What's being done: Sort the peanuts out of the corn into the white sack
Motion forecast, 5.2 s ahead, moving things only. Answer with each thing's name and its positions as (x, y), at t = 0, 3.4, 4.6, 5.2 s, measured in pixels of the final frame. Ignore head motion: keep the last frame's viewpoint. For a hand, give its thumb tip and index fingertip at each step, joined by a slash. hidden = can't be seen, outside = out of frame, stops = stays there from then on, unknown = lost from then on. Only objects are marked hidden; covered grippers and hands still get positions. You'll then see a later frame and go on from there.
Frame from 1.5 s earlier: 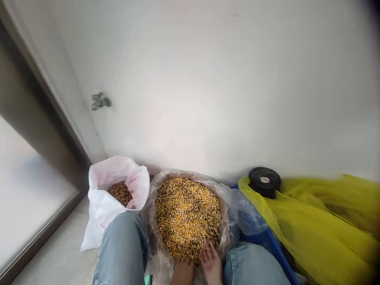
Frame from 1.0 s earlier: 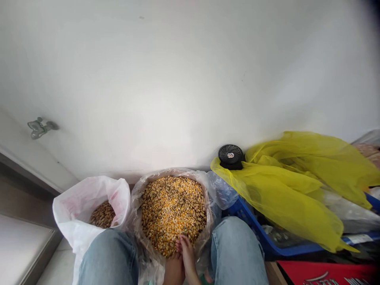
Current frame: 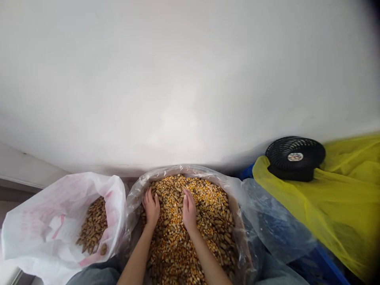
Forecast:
left hand: (156, 195)/(152, 188) (185, 241)/(186, 239) (176, 241)/(177, 240) (176, 238)/(177, 236)
right hand: (185, 199)/(183, 190) (220, 242)/(208, 227) (205, 248)/(198, 239) (203, 247)/(197, 240)

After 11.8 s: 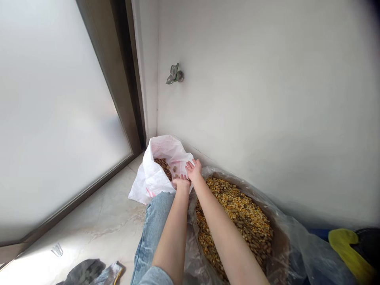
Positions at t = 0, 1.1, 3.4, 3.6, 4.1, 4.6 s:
handful of peanuts: hidden hidden (251, 237) (265, 235) (262, 219) (266, 212)
left hand: (176, 174)/(179, 169) (214, 197)/(213, 194) unknown
right hand: (198, 161)/(192, 159) (245, 265)/(241, 257) (264, 234)/(261, 230) (281, 235)/(278, 231) (280, 218)/(275, 212) (281, 211)/(276, 207)

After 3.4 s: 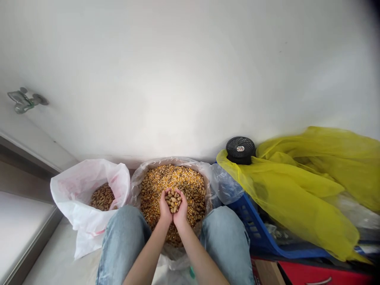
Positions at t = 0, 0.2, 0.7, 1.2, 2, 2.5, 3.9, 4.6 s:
handful of peanuts: (173, 201) (175, 194) (174, 182) (177, 175) stops
right hand: (180, 192)/(178, 190) (182, 186)/(181, 184) (182, 173)/(179, 172) (184, 168)/(181, 167) (182, 168)/(178, 168) (182, 169)/(179, 168) (180, 168)/(178, 167) (182, 166)/(177, 164)

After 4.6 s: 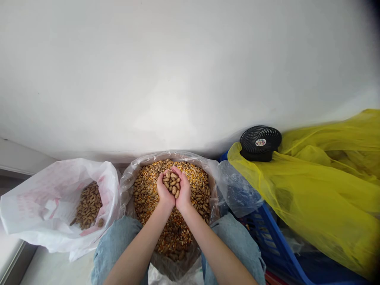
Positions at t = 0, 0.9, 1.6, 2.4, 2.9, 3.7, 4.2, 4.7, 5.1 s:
handful of peanuts: (172, 183) (170, 182) (172, 183) (170, 181) (174, 182) (181, 181) (181, 180) (178, 179) (170, 180)
left hand: (165, 174)/(167, 172) (164, 175)/(167, 172) (165, 173)/(168, 173) (163, 172)/(167, 171) (165, 172)/(167, 171) (173, 170)/(177, 166) (176, 172)/(179, 167) (170, 169)/(173, 165) (157, 171)/(161, 167)
right hand: (182, 173)/(176, 168) (178, 174)/(168, 169) (179, 173)/(172, 168) (179, 172)/(171, 165) (188, 173)/(179, 168) (188, 174)/(186, 171) (190, 174)/(187, 171) (189, 172)/(184, 169) (184, 171)/(176, 165)

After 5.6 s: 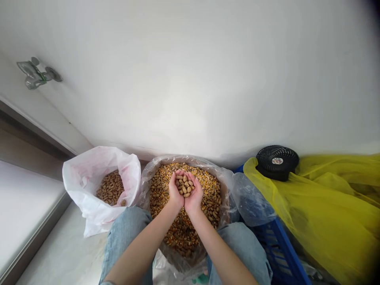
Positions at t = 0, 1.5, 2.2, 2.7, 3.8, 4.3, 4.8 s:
handful of peanuts: (185, 185) (109, 176) hidden hidden hidden hidden hidden
left hand: (176, 173)/(179, 172) (99, 181)/(110, 170) (159, 184)/(157, 180) (158, 190)/(151, 189) (155, 191)/(151, 189) (152, 190)/(153, 187) (149, 195)/(153, 193)
right hand: (195, 179)/(191, 175) (121, 150)/(116, 158) (203, 216)/(200, 213) (182, 175)/(181, 172) (157, 176)/(157, 172) (153, 181)/(152, 180) (156, 187)/(153, 189)

